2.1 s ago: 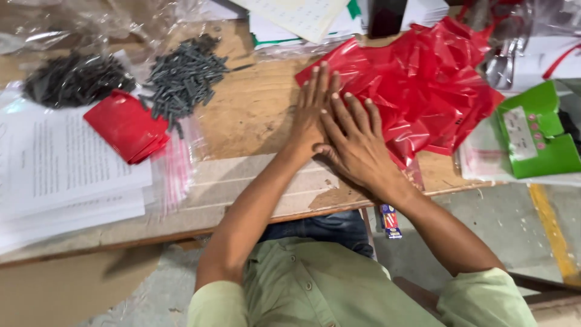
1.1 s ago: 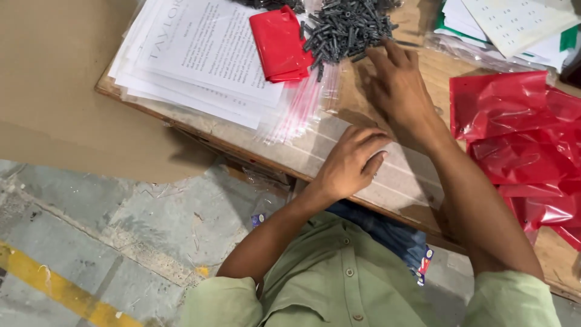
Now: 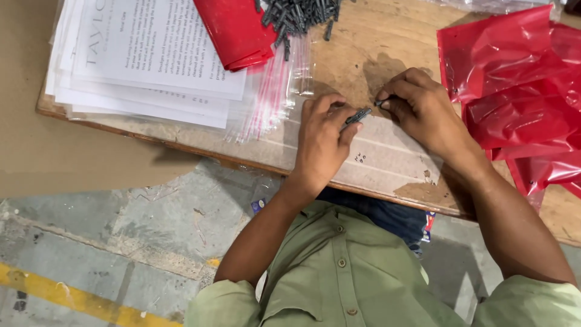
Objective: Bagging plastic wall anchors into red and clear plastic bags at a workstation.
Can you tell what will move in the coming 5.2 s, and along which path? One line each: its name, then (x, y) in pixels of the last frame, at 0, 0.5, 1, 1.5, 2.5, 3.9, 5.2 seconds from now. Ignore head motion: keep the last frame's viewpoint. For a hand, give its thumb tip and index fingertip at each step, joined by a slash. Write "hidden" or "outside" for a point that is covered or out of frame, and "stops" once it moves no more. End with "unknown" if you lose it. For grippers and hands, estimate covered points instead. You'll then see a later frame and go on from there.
handful of grey wall anchors: (360, 115) (360, 117) (356, 117) (356, 117) (366, 118) (371, 131) (373, 131)
left hand: (358, 125)/(353, 111) (350, 127)/(349, 112) (339, 125)/(344, 109) (341, 127)/(344, 110) (347, 128)/(347, 111) stops
right hand: (385, 108)/(381, 95) (380, 125)/(372, 86) (347, 44)/(335, 24) (364, 21)/(355, 15) (396, 113)/(384, 100) (395, 143)/(378, 127) (407, 132)/(387, 120)

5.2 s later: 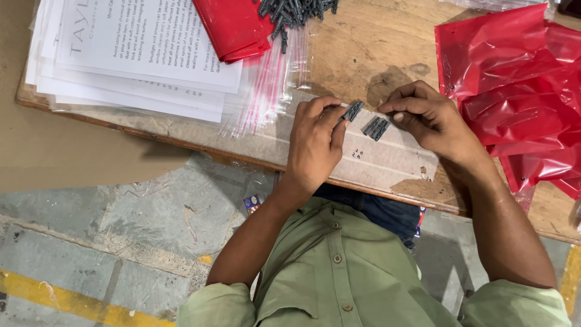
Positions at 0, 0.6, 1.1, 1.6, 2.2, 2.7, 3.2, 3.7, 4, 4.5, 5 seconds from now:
handful of grey wall anchors: (367, 123) (367, 123) (367, 123) (367, 123) (367, 123) (367, 123) (367, 123) (370, 123) (379, 126) (394, 129) (409, 133)
left hand: (344, 123)/(344, 108) (344, 121)/(344, 108) (345, 122)/(345, 108) (346, 124)/(346, 109) (348, 125)/(348, 110) (347, 124)/(347, 109) (341, 122)/(343, 108) (335, 116)/(341, 101) (335, 118)/(341, 101) (325, 116)/(313, 86) (299, 111)/(284, 91)
right hand: (402, 124)/(383, 111) (397, 119)/(387, 111) (398, 119)/(387, 110) (398, 119)/(388, 111) (398, 119)/(387, 111) (399, 118)/(388, 110) (400, 107)/(389, 92) (361, 155)/(363, 90) (384, 149)/(370, 125) (312, 80)/(297, 47) (324, 102)/(305, 83)

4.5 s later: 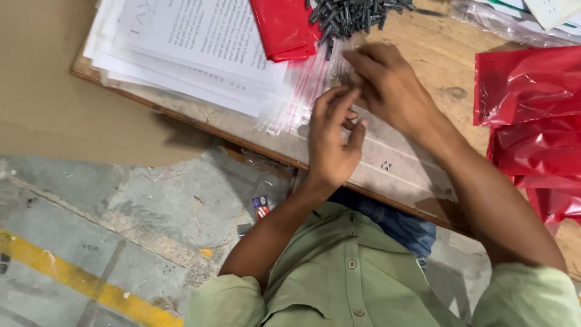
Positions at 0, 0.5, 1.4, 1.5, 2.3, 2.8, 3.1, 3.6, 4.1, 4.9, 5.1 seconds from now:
handful of grey wall anchors: (424, 144) (434, 149) stops
left hand: (364, 121)/(358, 92) (342, 112)/(333, 91) (350, 119)/(343, 93) (351, 120)/(344, 93) (341, 117)/(333, 90) (345, 119)/(339, 92) stops
right hand: (355, 86)/(348, 53) (362, 109)/(347, 89) (454, 145)/(428, 129) (458, 147)/(435, 136) (332, 59)/(331, 37) (424, 118)/(413, 106) (451, 143)/(430, 129) (450, 144)/(433, 126) (405, 101)/(396, 83) (361, 55)/(357, 34) (338, 53)/(337, 27)

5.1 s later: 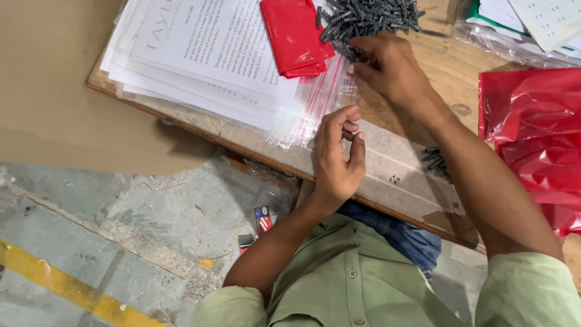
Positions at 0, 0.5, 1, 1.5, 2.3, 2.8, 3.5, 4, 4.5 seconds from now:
small red plastic bag: (293, 35) (293, 35) (293, 35) (293, 35) (293, 35) (293, 35) (293, 35) (293, 35) (306, 16)
handful of grey wall anchors: (436, 162) (436, 162) (436, 162) (436, 162) (436, 155) hidden hidden (490, 132) (479, 138)
left hand: (359, 133)/(355, 107) (360, 133)/(354, 106) (362, 134)/(356, 108) (362, 131)/(356, 104) (362, 133)/(357, 106) (362, 131)/(357, 104) (375, 135)/(374, 108) (501, 205)/(513, 158) (317, 57)/(311, 29)
right hand: (354, 67)/(353, 43) (365, 78)/(360, 56) (358, 73)/(335, 48) (393, 82)/(364, 66) (440, 145)/(426, 130) (419, 171)/(424, 152) (476, 117)/(465, 132) (528, 117)/(509, 129) (506, 117)/(497, 132)

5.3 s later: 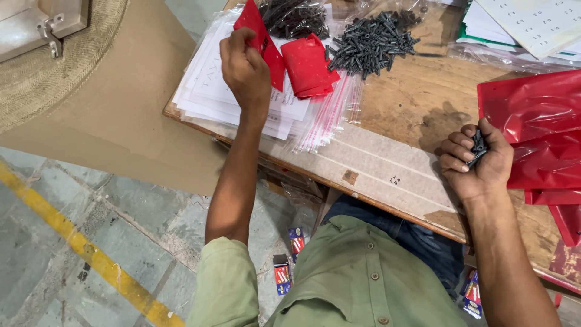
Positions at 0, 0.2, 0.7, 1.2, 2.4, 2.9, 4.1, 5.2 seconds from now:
small red plastic bag: (261, 44) (261, 46) (395, 95) (414, 131) (407, 151) (401, 142) (398, 126) (403, 132)
handful of grey wall anchors: (478, 146) (476, 147) (481, 151) (493, 148) (487, 115) (466, 113) (453, 117) hidden
left hand: (245, 46)/(246, 30) (264, 42)/(249, 30) (400, 123)/(380, 91) (424, 152)/(425, 121) (424, 171)/(416, 154) (417, 164)/(420, 146) (406, 154)/(422, 134) (421, 148)/(416, 106)
right hand: (485, 121)/(476, 134) (484, 120)/(474, 135) (486, 126)/(474, 140) (496, 122)/(482, 137) (493, 88)/(480, 101) (479, 88)/(462, 101) (478, 95)/(460, 99) (430, 139)/(439, 130)

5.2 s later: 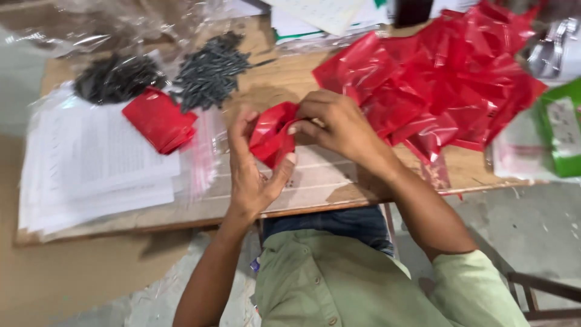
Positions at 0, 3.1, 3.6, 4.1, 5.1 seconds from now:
left hand: (287, 148)/(259, 116) (270, 138)/(258, 120) (272, 139)/(261, 121) (278, 141)/(267, 122) (234, 145)/(229, 134)

